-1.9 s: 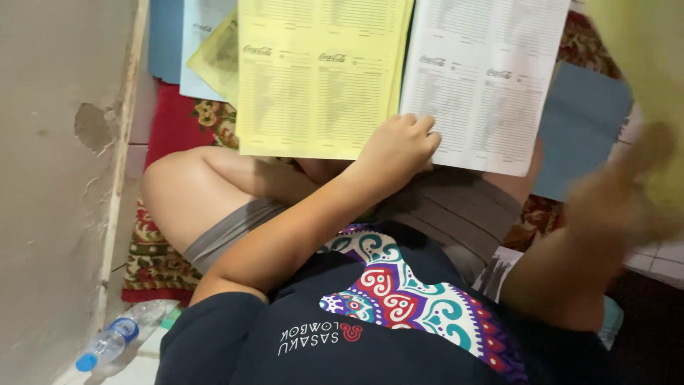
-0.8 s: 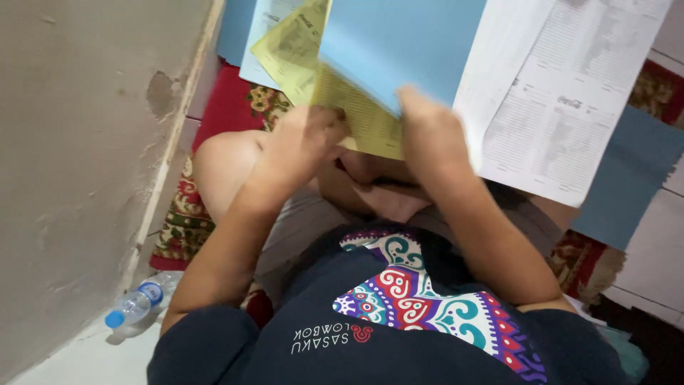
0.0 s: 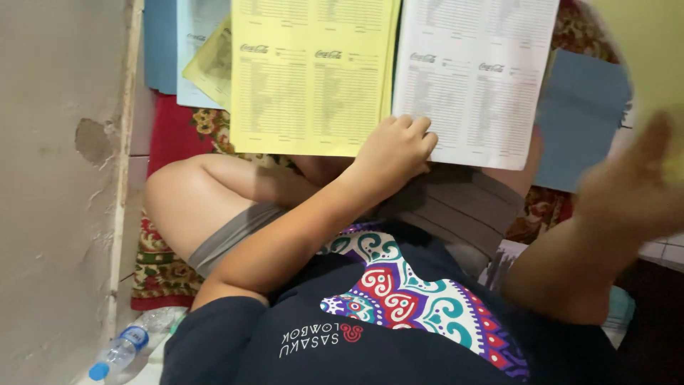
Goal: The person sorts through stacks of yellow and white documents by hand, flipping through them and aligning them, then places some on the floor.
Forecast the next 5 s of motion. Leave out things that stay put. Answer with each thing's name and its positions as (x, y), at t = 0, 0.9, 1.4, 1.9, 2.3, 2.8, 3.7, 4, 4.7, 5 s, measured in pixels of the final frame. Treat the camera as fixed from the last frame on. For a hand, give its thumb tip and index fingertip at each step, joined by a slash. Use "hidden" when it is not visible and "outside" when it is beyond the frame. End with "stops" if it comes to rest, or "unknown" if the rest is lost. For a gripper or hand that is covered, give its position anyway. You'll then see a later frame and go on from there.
bundle of yellow and white forms with blue cover sheet: hidden (516, 23) (314, 52) (503, 47) (485, 72) (540, 49) (339, 46) (386, 53) (492, 68) (495, 66)
left hand: (425, 162)/(421, 145) (299, 145)/(278, 129) (274, 142)/(268, 152) (411, 137)/(414, 125) (418, 148)/(419, 142) (326, 132)/(318, 117) (287, 122)/(297, 109) (428, 159)/(423, 143) (427, 161)/(422, 158) (424, 152)/(417, 160)

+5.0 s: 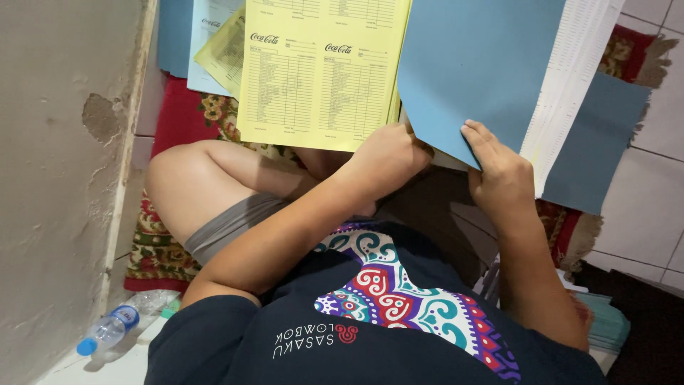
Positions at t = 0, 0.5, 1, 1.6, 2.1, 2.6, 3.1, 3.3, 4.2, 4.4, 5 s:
bundle of yellow and white forms with blue cover sheet: (502, 75) (519, 40) (319, 40) (549, 58) (492, 84) (562, 48) (326, 44) (323, 48) (476, 54) (675, 85) (503, 80)
left hand: (426, 155)/(418, 162) (348, 133)/(331, 124) (274, 147)/(267, 143) (404, 139)/(411, 133) (428, 148)/(429, 151) (324, 128)/(316, 111) (288, 145)/(274, 138) (290, 148)/(274, 136) (397, 126)/(407, 122) (433, 168)/(427, 153) (438, 160)/(434, 162)
right hand: (476, 156)/(464, 130) (515, 124)/(530, 146) (333, 124)/(307, 99) (620, 75)/(626, 83) (484, 156)/(467, 134) (552, 94)/(588, 129) (321, 117)/(311, 106) (320, 116)/(308, 103) (519, 21)/(554, 45) (642, 177)/(662, 127) (480, 175)/(469, 138)

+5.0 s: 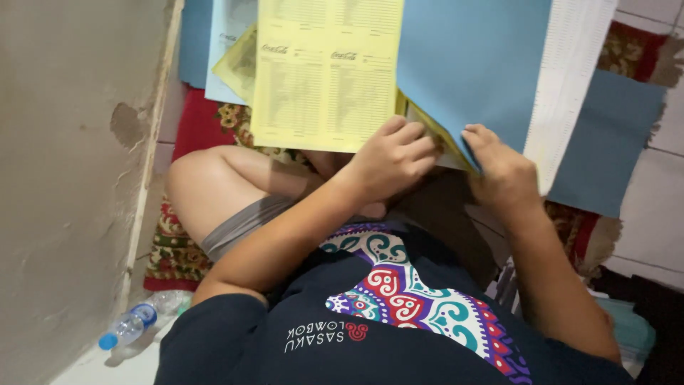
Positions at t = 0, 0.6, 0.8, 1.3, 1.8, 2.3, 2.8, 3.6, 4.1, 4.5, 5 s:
bundle of yellow and white forms with blue cover sheet: (497, 75) (332, 29) (329, 53) (329, 53) (569, 103) (499, 81) (445, 25) (480, 51) (498, 80) (526, 39) (330, 26)
left hand: (435, 152)/(432, 155) (290, 149)/(280, 138) (281, 140)/(277, 146) (272, 121)/(271, 123) (428, 167)/(427, 148) (443, 150)/(434, 156) (289, 150)/(281, 124) (397, 130)/(398, 128) (415, 156)/(410, 162) (360, 122)/(362, 113) (285, 142)/(276, 127)
right hand: (480, 168)/(467, 132) (336, 83)/(329, 80) (321, 126)/(311, 112) (318, 133)/(313, 105) (628, 157)/(599, 90) (458, 166)/(470, 129) (428, 28)/(446, 17) (598, 50)/(605, 53) (499, 161)/(475, 132) (535, 112)/(550, 120) (331, 102)/(324, 95)

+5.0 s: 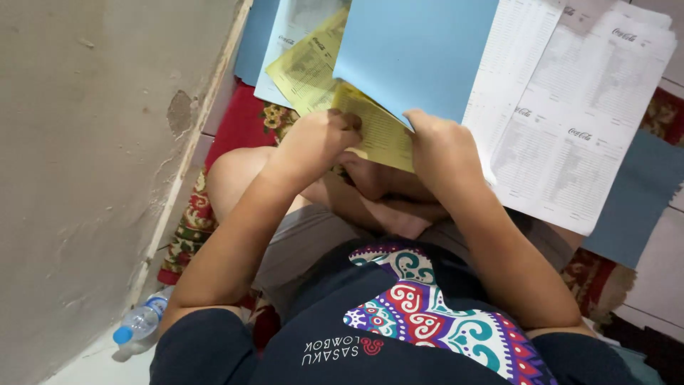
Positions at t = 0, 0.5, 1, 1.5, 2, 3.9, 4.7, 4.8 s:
bundle of yellow and white forms with blue cover sheet: (438, 59) (423, 68) (427, 75) (427, 72) (428, 72) outside (595, 138) (591, 122)
left hand: (364, 161)/(354, 144) (354, 156)/(350, 160) (341, 162)/(334, 159) (335, 161)/(327, 159) (326, 158)/(323, 153) (499, 194)/(498, 190) (526, 198)/(521, 200) (490, 178)/(482, 179)
right hand: (419, 130)/(414, 122) (409, 151)/(397, 130) (405, 159)/(397, 136) (399, 157)/(398, 139) (396, 157)/(396, 141) outside (538, 203)/(546, 181) (567, 194)/(573, 182)

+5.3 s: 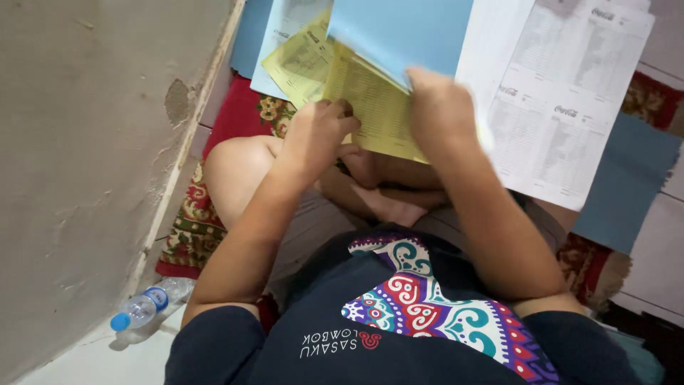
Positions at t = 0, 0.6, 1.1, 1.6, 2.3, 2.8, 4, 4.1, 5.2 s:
bundle of yellow and white forms with blue cover sheet: (422, 37) (412, 57) (416, 49) (414, 46) (417, 53) (417, 57) (417, 62) (417, 61) outside
left hand: (355, 154)/(351, 131) (349, 132)/(349, 138) (353, 114)/(344, 124) (332, 128)/(322, 103) (336, 124)/(321, 115) (331, 124)/(328, 111) (326, 136)/(318, 107) (324, 136)/(318, 109) (488, 177)/(482, 173)
right hand: (419, 93)/(410, 82) (374, 143)/(382, 111) (376, 138)/(384, 114) (373, 136)/(384, 116) (373, 137)/(385, 116) (374, 134)/(386, 116) (375, 134)/(387, 116) (375, 134)/(386, 117) (603, 192)/outside

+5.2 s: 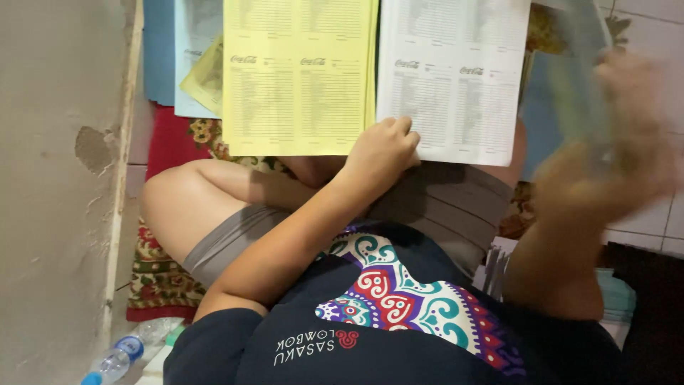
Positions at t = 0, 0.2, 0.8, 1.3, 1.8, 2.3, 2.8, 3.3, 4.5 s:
bundle of yellow and white forms with blue cover sheet: (582, 80) (463, 71) (465, 70) (427, 25) (291, 59) (474, 46) (456, 74) (462, 72) (306, 47)
left hand: (411, 151)/(404, 148) (406, 149)/(400, 155) (419, 152)/(414, 154) (281, 152)/(266, 144) (261, 149)/(259, 154) (401, 151)/(397, 148) (418, 150)/(409, 157) (415, 167)/(412, 153) (262, 154)/(256, 148)
right hand: (483, 151)/(566, 81) (472, 137)/(451, 120) (438, 154)/(444, 128) (428, 69)/(437, 71) (291, 144)/(285, 116) (486, 68)/(510, 50) (459, 146)/(439, 128) (454, 148)/(439, 128) (320, 116)/(304, 109)

